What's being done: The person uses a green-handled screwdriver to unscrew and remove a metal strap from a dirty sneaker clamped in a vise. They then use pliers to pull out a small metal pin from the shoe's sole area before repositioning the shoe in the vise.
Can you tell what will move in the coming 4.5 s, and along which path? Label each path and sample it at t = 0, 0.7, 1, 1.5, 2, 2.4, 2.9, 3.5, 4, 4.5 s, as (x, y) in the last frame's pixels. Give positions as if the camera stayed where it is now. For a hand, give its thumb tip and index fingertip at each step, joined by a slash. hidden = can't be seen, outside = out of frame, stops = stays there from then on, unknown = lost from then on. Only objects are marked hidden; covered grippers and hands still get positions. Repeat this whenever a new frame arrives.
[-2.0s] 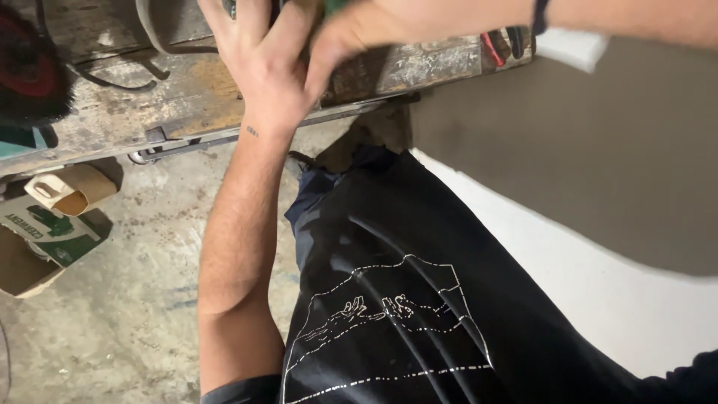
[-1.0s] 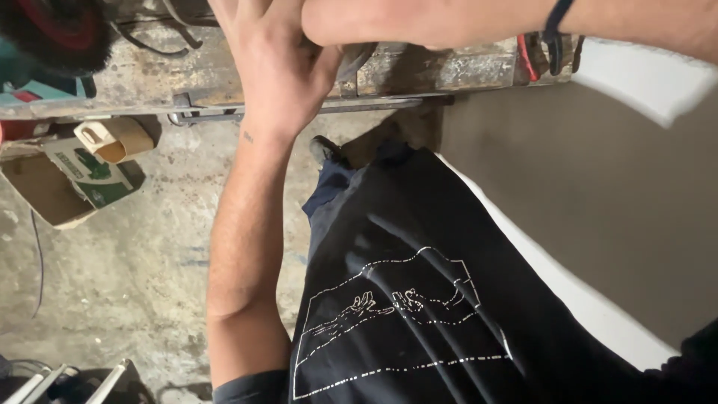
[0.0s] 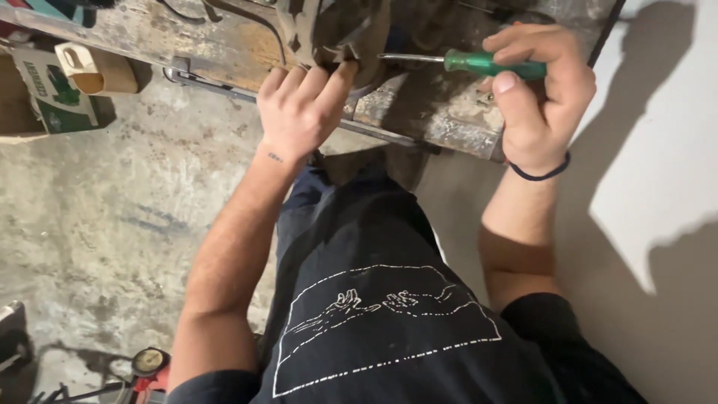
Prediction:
green-handled screwdriver: (466, 62) (676, 94) (630, 138) (627, 136) (465, 160) (399, 91) (384, 90) (373, 92) (364, 94) (365, 74)
dirty shoe-shaped part with curved metal strap: (337, 31) (372, 10) (372, 10) (372, 10) (428, 51) (423, 31) (411, 28) (404, 37) (407, 37) (376, 34)
left hand: (339, 74)/(350, 59) (459, 121)/(460, 104) (520, 56)/(515, 44) (417, 115)/(414, 111) (346, 94)/(341, 77) (360, 60)/(367, 24) (369, 81)/(381, 67) (378, 90)/(378, 76) (378, 90)/(380, 78) (378, 101)/(385, 65)
right hand: (498, 75)/(503, 58) (707, 139)/outside (668, 179)/(683, 164) (672, 160)/(688, 143) (461, 182)/(506, 149) (390, 116)/(412, 82) (382, 107)/(402, 69) (372, 112)/(390, 75) (364, 115)/(376, 81) (355, 113)/(405, 48)

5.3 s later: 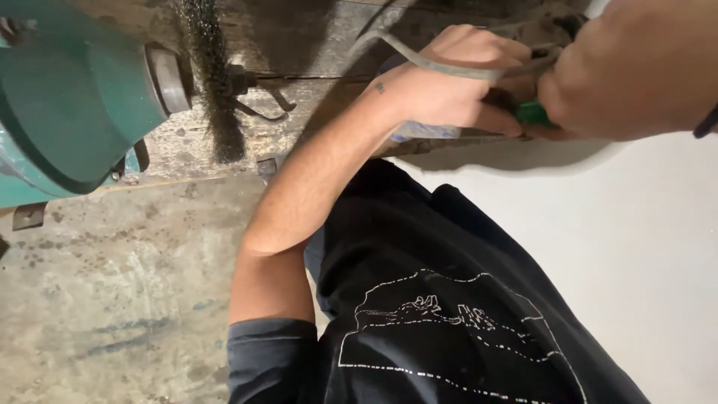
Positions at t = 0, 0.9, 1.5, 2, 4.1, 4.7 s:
green-handled screwdriver: (530, 113) (550, 105) (536, 93) (544, 102) (491, 121) (523, 127)
dirty shoe-shaped part with curved metal strap: (522, 65) (540, 53) (545, 50) (531, 48) (488, 81) (509, 87)
left hand: (511, 138)/(520, 101) (528, 133)/(531, 97) (531, 114)/(538, 80) (530, 120)/(540, 90) (513, 148)/(515, 128) (520, 146)/(516, 121)
right hand: (571, 102)/(621, 75) (565, 127)/(674, 100) (558, 113)/(628, 117) (577, 112)/(622, 57) (519, 117)/(569, 120) (528, 144)/(584, 148)

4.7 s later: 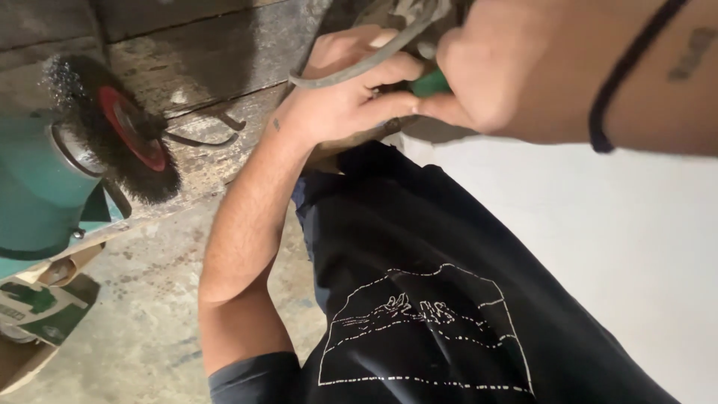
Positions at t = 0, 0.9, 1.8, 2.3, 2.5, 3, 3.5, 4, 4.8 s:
green-handled screwdriver: (426, 83) (436, 84) (449, 77) (435, 78) (437, 77) (443, 75) (435, 73) (412, 80) (432, 61)
dirty shoe-shaped part with curved metal strap: (409, 39) (415, 54) (418, 60) (400, 57) (402, 59) (411, 55) (400, 55) (369, 56) (404, 50)
left hand: (422, 110)/(414, 81) (429, 112)/(417, 85) (426, 104)/(426, 81) (435, 102)/(413, 75) (428, 115)/(423, 77) (443, 104)/(430, 76) (442, 105)/(418, 79) (426, 106)/(419, 74) (425, 105)/(406, 82)
right hand: (436, 101)/(509, 76) (471, 120)/(476, 86) (452, 115)/(469, 92) (474, 86)/(512, 40) (484, 46)/(491, 29) (471, 79)/(476, 57) (447, 84)/(449, 57) (428, 91)/(430, 71) (431, 87)/(492, 86)

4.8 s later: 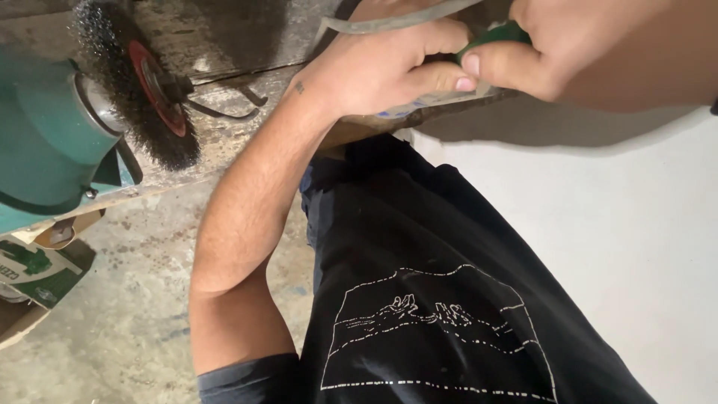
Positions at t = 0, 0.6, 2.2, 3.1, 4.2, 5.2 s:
green-handled screwdriver: (485, 40) (491, 18) (500, 50) (469, 54) (479, 55) (473, 61)
dirty shoe-shaped part with curved metal strap: (460, 22) (456, 15) (470, 25) (447, 62) (462, 67) (457, 63)
left hand: (473, 84)/(454, 60) (471, 78)/(469, 56) (473, 80)/(483, 55) (486, 81)/(480, 53) (491, 84)/(462, 58) (487, 87)/(479, 52)
right hand: (479, 68)/(543, 76) (482, 46)/(537, 61) (632, 67)/(656, 58) (477, 76)/(498, 62) (504, 59)/(511, 64) (489, 94)/(498, 62)

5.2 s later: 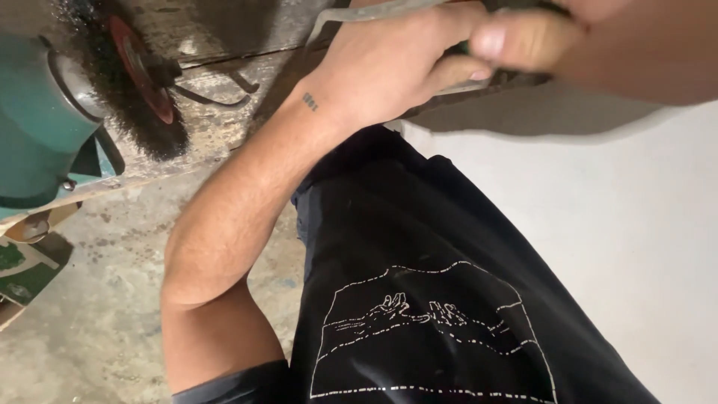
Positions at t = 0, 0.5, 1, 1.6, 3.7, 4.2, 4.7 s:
green-handled screwdriver: (471, 45) (494, 40) (517, 35) (506, 32) hidden outside (534, 13)
dirty shoe-shaped part with curved metal strap: (454, 47) (465, 47) (485, 71) (476, 72) (478, 61) (442, 2) (470, 23)
left hand: (486, 73)/(478, 35) (489, 72)/(477, 49) (497, 70)/(493, 45) (492, 68)/(498, 42) (498, 54)/(484, 21) (487, 47)/outside (503, 64)/(507, 26)

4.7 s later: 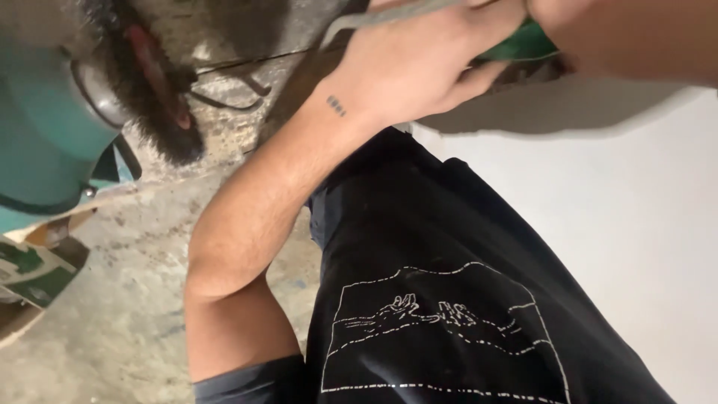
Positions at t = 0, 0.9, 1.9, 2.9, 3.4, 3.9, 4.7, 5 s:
green-handled screwdriver: (527, 19) (506, 52) (489, 53) (513, 26) (489, 47) (499, 45) (530, 47) (549, 55)
dirty shoe-shaped part with curved metal strap: (471, 22) (482, 32) (483, 25) (475, 11) (470, 46) (464, 51) (461, 39) (470, 38)
left hand: (502, 63)/(507, 26) (503, 79)/(491, 44) (497, 79)/(486, 44) (506, 68)/(489, 35) (502, 75)/(498, 38) (486, 82)/(485, 36) (435, 86)/(434, 62) (435, 80)/(434, 73)

